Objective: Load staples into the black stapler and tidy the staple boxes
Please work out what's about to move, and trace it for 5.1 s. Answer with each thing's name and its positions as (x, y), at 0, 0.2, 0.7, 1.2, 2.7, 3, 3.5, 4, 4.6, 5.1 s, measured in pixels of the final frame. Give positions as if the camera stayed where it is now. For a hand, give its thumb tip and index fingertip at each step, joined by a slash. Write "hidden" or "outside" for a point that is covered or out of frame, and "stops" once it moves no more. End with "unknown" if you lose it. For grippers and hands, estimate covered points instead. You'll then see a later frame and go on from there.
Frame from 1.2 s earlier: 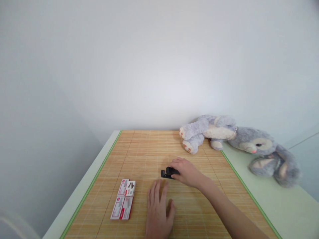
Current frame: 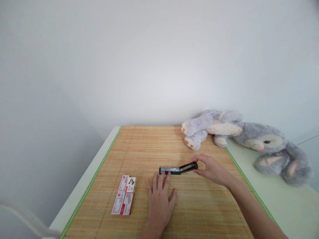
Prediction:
black stapler: (177, 170) (180, 170) (181, 171) (181, 171) (181, 171) (181, 171) (181, 171) (181, 171) (181, 171) (185, 174)
red and grey staple box: (127, 204) (127, 204) (127, 197) (154, 204) (169, 189) (173, 190) (179, 190) stops
strip of staples: hidden hidden hidden hidden hidden hidden hidden hidden (179, 184) (170, 177)
left hand: (172, 189)/(170, 173) (172, 189)/(171, 173) (133, 190)/(127, 183) (154, 206)/(157, 195) (169, 196)/(169, 186) (168, 196)/(169, 186) (169, 198)/(171, 186) (176, 197)/(177, 187) (165, 180)/(163, 171) (171, 183)/(171, 174)
right hand: (194, 169)/(191, 164) (199, 173)/(196, 166) (209, 192)/(209, 194) (185, 198)/(183, 203) (174, 189)/(174, 191) (183, 189)/(182, 189) (190, 196)/(187, 187) (182, 195)/(179, 191) (180, 186)/(179, 184) (171, 177)/(170, 176)

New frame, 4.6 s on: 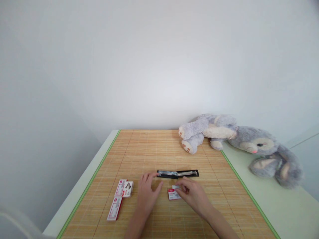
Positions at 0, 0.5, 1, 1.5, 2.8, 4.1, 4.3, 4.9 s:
black stapler: (177, 174) (182, 177) (182, 177) (178, 179) (181, 178) (169, 180) (172, 178) (184, 179)
strip of staples: (176, 187) (167, 180) (167, 179) hidden hidden hidden hidden hidden
left hand: (162, 183)/(160, 174) (169, 186)/(168, 177) (168, 186)/(169, 177) (168, 185)/(169, 176) (168, 186)/(168, 177) (168, 186)/(168, 175) (165, 182)/(162, 169) (172, 197)/(174, 186)
right hand: (177, 188)/(176, 187) (168, 180)/(167, 179) (169, 181)/(168, 180) (181, 173)/(181, 168) (184, 178)/(183, 172) (169, 184)/(163, 178) (174, 182)/(170, 177) (181, 176)/(180, 170)

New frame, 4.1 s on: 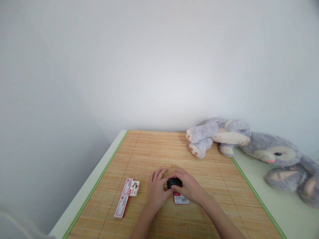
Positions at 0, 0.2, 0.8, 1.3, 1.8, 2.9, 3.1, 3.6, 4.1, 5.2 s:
black stapler: (175, 183) (179, 181) (191, 184) (186, 191) stops
white staple box with red border: (128, 187) (128, 187) (128, 187) (128, 187) (128, 187) (157, 183) (172, 192) (177, 196) stops
white staple box with red border: (122, 206) (122, 206) (122, 206) (122, 206) (122, 206) (122, 206) (122, 206) (122, 206) (122, 206) (175, 197)
left hand: (175, 189)/(174, 177) (171, 184)/(169, 171) (178, 201)/(181, 190) (181, 210)/(179, 189) (183, 213)/(176, 183) (158, 178)/(154, 175) (175, 187)/(171, 184) (180, 190)/(179, 188) (147, 192)/(145, 189) (174, 189)/(173, 188)
right hand: (176, 187)/(170, 180) (181, 185)/(177, 180) (188, 180)/(187, 174) (187, 188)/(184, 181) (186, 189)/(184, 181) (186, 189)/(184, 182) (187, 190)/(185, 182) stops

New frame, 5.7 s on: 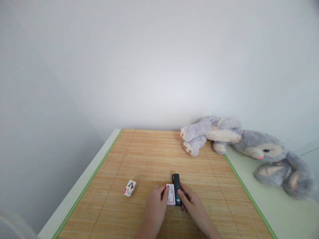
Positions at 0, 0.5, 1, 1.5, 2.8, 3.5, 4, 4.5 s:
black stapler: (177, 189) (177, 190) (177, 190) (177, 190) (212, 187) (222, 185) (222, 185) (220, 181)
white staple box with red border: (170, 195) (171, 195) (170, 195) (170, 195) (208, 192) (217, 191) (217, 190) (215, 186)
small box with stapler picture: (130, 188) (130, 188) (130, 188) (164, 178) (201, 177) (210, 175) (210, 175) (208, 172)
left hand: (169, 187)/(171, 191) (169, 187)/(170, 188) (129, 184)/(127, 185) (165, 175)/(165, 175) (206, 188)/(195, 174) (211, 194)/(209, 175) (211, 193)/(209, 175) (209, 190)/(209, 173)
right hand: (179, 190)/(176, 183) (179, 190)/(176, 182) (174, 209)/(179, 181) (174, 208)/(176, 178) (212, 202)/(204, 182) (221, 203)/(215, 181) (220, 202)/(215, 181) (219, 198)/(214, 177)

